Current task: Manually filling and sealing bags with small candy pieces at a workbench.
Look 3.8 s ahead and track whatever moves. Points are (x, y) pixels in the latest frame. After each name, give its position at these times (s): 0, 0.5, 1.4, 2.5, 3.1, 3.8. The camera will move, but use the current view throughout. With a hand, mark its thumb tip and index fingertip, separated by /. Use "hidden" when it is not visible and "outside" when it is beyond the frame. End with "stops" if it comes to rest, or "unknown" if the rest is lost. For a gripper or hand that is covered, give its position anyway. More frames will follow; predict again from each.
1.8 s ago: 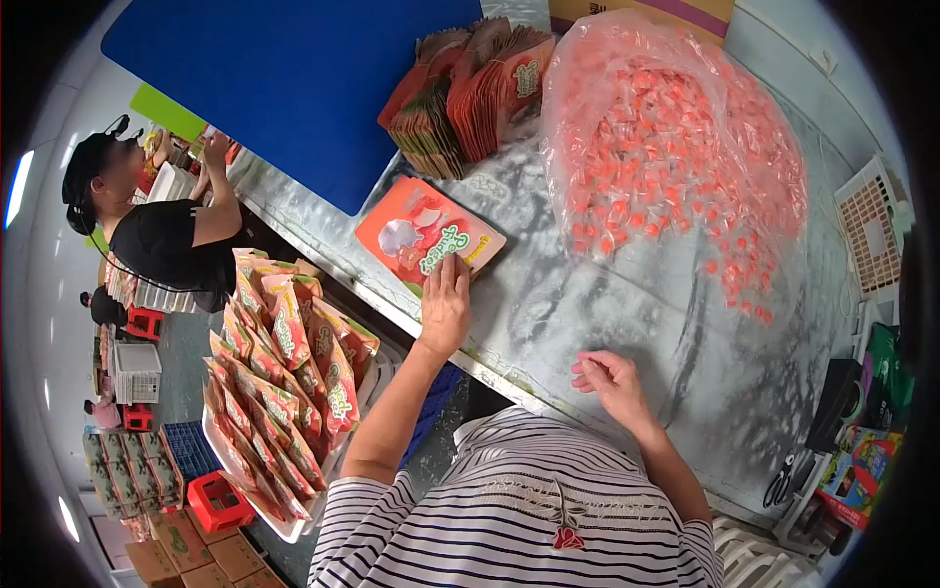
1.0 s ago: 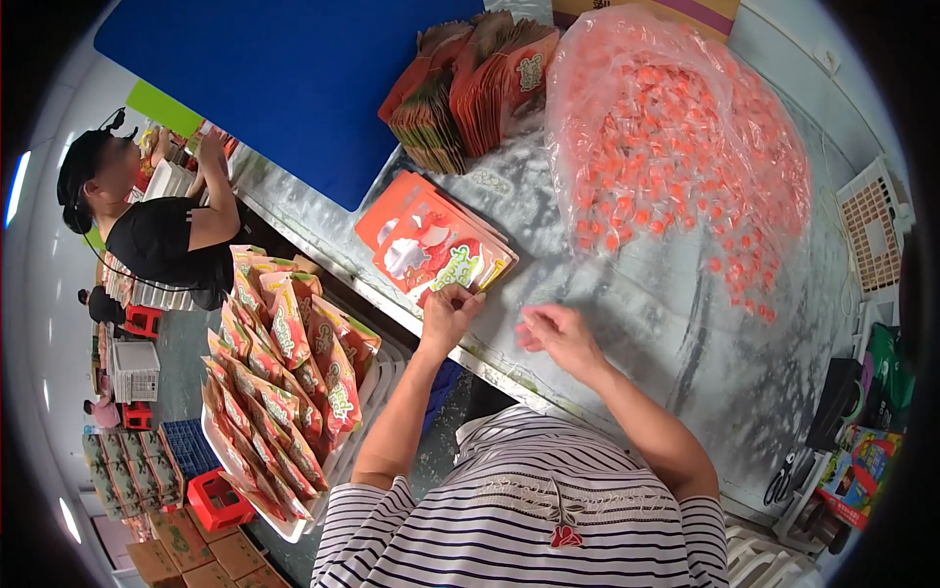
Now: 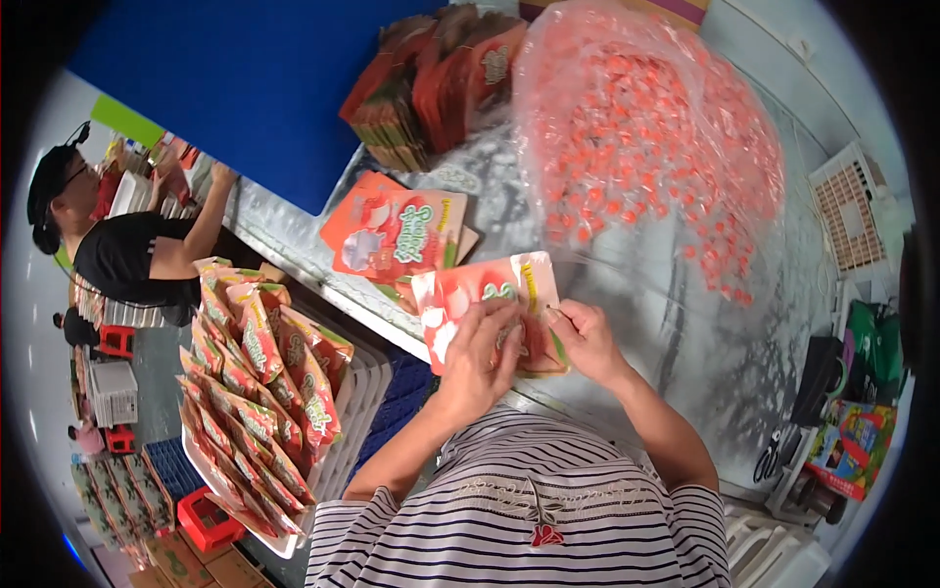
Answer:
red Peeled Fudge pouch: (489, 312) (547, 397) (532, 353) (522, 381) (527, 381) (522, 393)
handful of wrapped red candies: hidden hidden hidden (580, 242) (596, 276) (612, 355)
left hand: (514, 334)/(515, 307) (517, 375)/(544, 350) (542, 390)/(548, 371) (521, 392)/(533, 371) (526, 390)/(535, 370) (512, 389)/(519, 374)
right hand: (548, 313)/(559, 328) (541, 368)/(562, 377) (564, 354)/(577, 354) (549, 262)/(555, 237) (567, 284)/(569, 260) (643, 237)/(643, 222)

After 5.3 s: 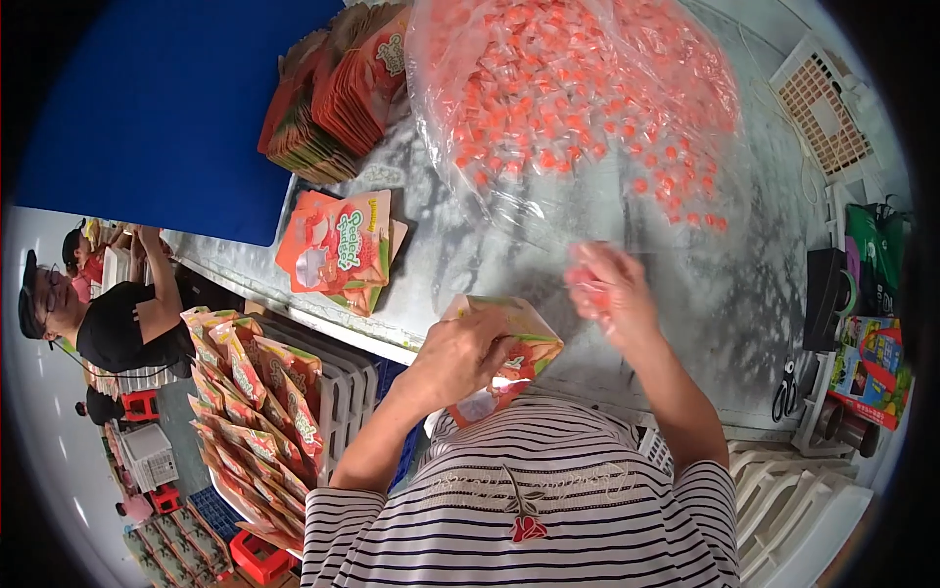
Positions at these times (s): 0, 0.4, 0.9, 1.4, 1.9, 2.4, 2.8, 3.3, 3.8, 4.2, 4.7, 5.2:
red Peeled Fudge pouch: (502, 353) (485, 360) (486, 366) (491, 354) (491, 358) (492, 356) (491, 358) (454, 362) (457, 361) (469, 361) (508, 348) (487, 355)
handful of wrapped red candies: (589, 287) (509, 293) (505, 320) hidden hidden hidden hidden hidden hidden hidden hidden hidden
handful of wrapped red candies: hidden hidden hidden hidden (558, 165) (545, 198) (571, 253) (571, 253) (571, 253) (550, 295) (614, 277) (515, 303)
left hand: (504, 344)/(505, 330) (518, 358)/(519, 351) (512, 364)/(516, 355) (523, 370)/(528, 355) (483, 354)/(476, 347) (485, 355)/(481, 349) (487, 359)/(481, 354) (444, 350)/(441, 341) (447, 347)/(446, 336) (463, 354)/(460, 343) (510, 347)/(502, 341) (519, 350)/(522, 338)
right hand: (586, 252)/(581, 258) (513, 294)/(507, 279) (521, 331)/(521, 315) (528, 348)/(527, 333) (532, 183)/(535, 156) (528, 215)/(535, 199) (583, 218)/(581, 196) (588, 213)/(576, 195) (601, 256)/(612, 219) (534, 320)/(529, 282) (601, 251)/(598, 243) (531, 307)/(529, 300)

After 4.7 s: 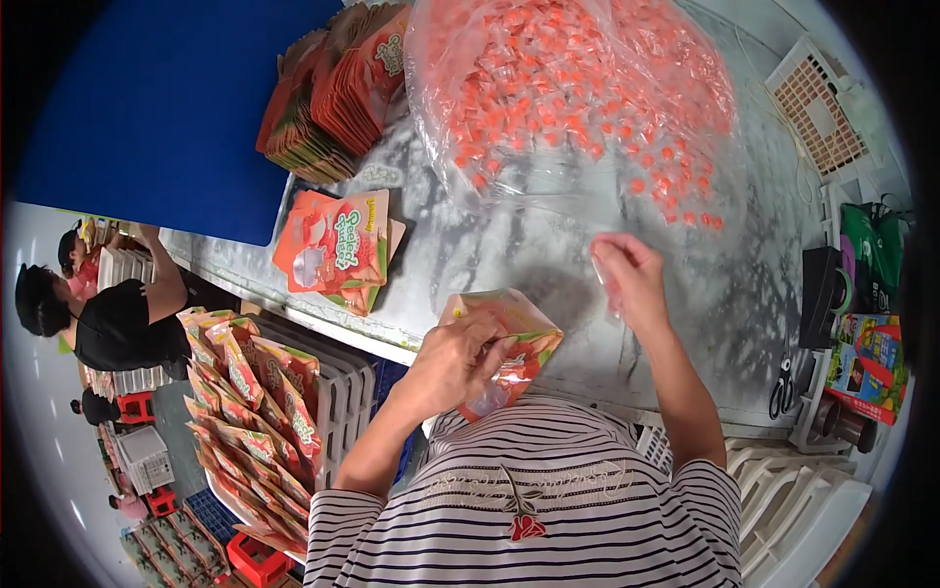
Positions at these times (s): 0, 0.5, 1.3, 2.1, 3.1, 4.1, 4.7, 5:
red Peeled Fudge pouch: (504, 347) (484, 355) (484, 358) (489, 342) (468, 345) stops
handful of wrapped red candies: (608, 275) (511, 302) hidden hidden hidden hidden hidden hidden
handful of wrapped red candies: hidden hidden hidden (588, 227) (567, 242) (570, 253) (578, 295) (578, 295)
left hand: (506, 346)/(498, 340) (515, 349)/(518, 337) (526, 389)/(535, 375) (484, 345)/(480, 334) (463, 335)/(455, 329) stops
right hand: (595, 249)/(592, 242) (527, 306)/(524, 299) (531, 396)/(537, 381) (586, 255)/(602, 213) (591, 279)/(593, 238) (586, 243)/(576, 223) (568, 211)/(561, 190) (593, 282)/(617, 242)

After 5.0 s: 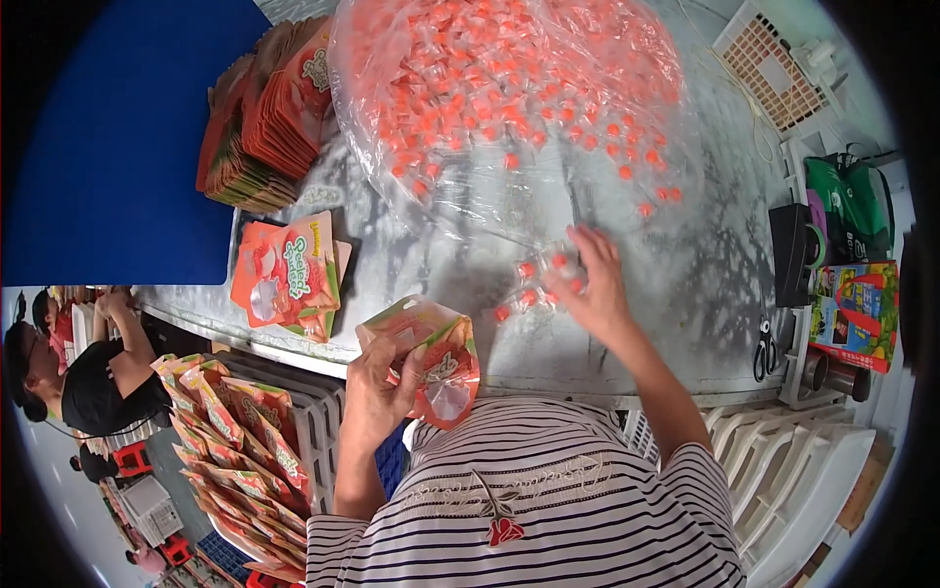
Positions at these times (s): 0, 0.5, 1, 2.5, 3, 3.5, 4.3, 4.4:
red Peeled Fudge pouch: (430, 359) (436, 362) (447, 364) (495, 341) (548, 389) (522, 366) (484, 352) (485, 352)
handful of wrapped red candies: (533, 288) (556, 298) (472, 288) hidden hidden hidden hidden hidden
left hand: (418, 353)/(412, 348) (431, 364)/(428, 354) (476, 365)/(474, 354) (494, 365)/(486, 278) (535, 388)/(550, 345) (500, 360)/(530, 357) (442, 325)/(458, 325) (454, 327)/(462, 330)
right hand: (551, 275)/(571, 230) (541, 298)/(536, 279) (472, 297)/(468, 256) (548, 374)/(550, 379) (551, 418)/(547, 389) (545, 377)/(549, 359) (520, 314)/(513, 307) (518, 314)/(509, 308)

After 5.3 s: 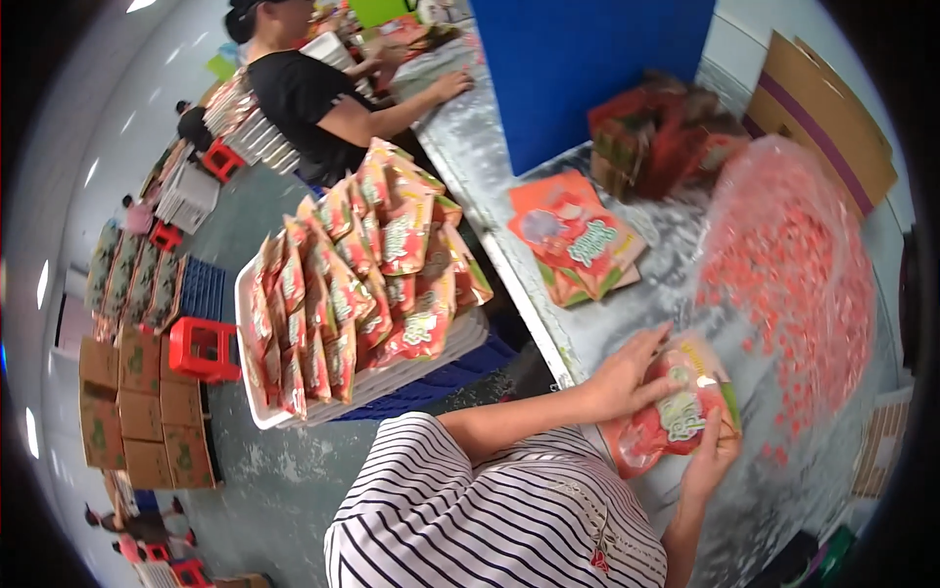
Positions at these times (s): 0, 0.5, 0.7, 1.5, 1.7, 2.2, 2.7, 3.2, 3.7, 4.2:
red Peeled Fudge pouch: (673, 406) (529, 293) (334, 239) (413, 225) stops
red Peeled Fudge pouch: (577, 238) (577, 238) (577, 238) (577, 238) (581, 230) (628, 298) (633, 406) (631, 418) (623, 407) (627, 415)
left hand: (673, 385)/(666, 319) (539, 334)/(496, 263) (341, 266)/(297, 224) (418, 227)/(413, 201) (586, 305)/(588, 254) (604, 366)/(630, 343) (629, 426)/(677, 414) (609, 419)/(628, 412) (607, 441)/(629, 442) (627, 408)/(639, 404)
right hand: (711, 410)/(692, 415) (529, 379)/(526, 350) (504, 385)/(493, 355) (648, 386)/(641, 381) (641, 410)/(635, 403) (651, 390)/(637, 387) (643, 423)/(644, 424) (648, 425)/(653, 446) (647, 429)/(652, 423) (767, 430)/(793, 424)

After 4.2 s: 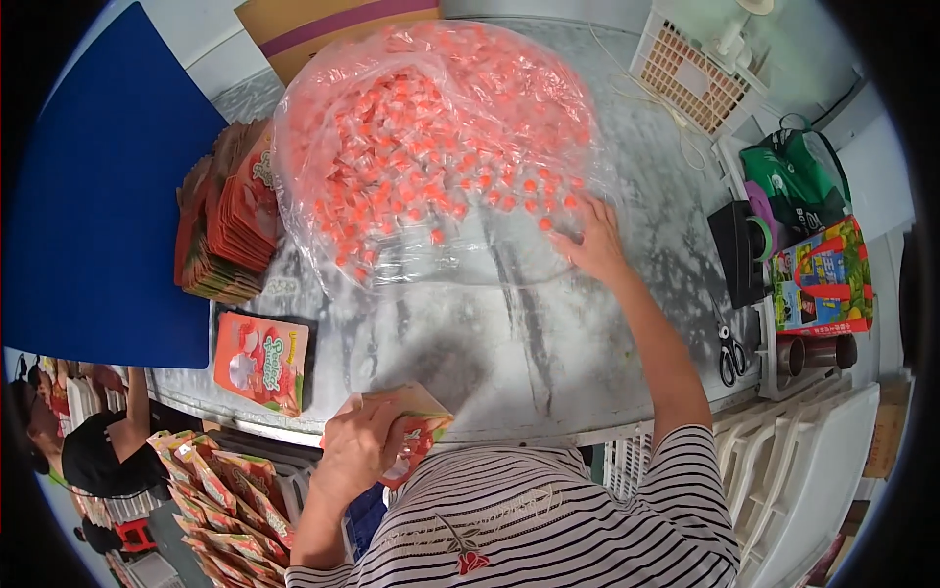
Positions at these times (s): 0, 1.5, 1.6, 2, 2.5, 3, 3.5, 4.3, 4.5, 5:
red Peeled Fudge pouch: (399, 431) (394, 432) (393, 434) (392, 431) (414, 413) (406, 403) (399, 406) (422, 398) (416, 398) (405, 399)
handful of wrapped red candies: (567, 215) (494, 316) (494, 316) (487, 310) (511, 328) (435, 359) (398, 371) (431, 379) (423, 379) hidden
left hand: (398, 424)/(399, 412) (395, 424)/(394, 413) (395, 424)/(394, 413) (397, 425)/(396, 412) (412, 397)/(408, 385) (448, 411)/(447, 396) (449, 401)/(449, 391) (452, 404)/(453, 391) (446, 401)/(444, 386) (448, 408)/(443, 394)
right hand: (557, 236)/(572, 199) (519, 226)/(528, 200) (520, 229)/(530, 203) (490, 331)/(483, 281) (509, 328)/(505, 323) (434, 355)/(448, 349) (419, 350)/(428, 345) (448, 302)/(429, 300) (476, 309)/(460, 306) (452, 399)/(446, 373)

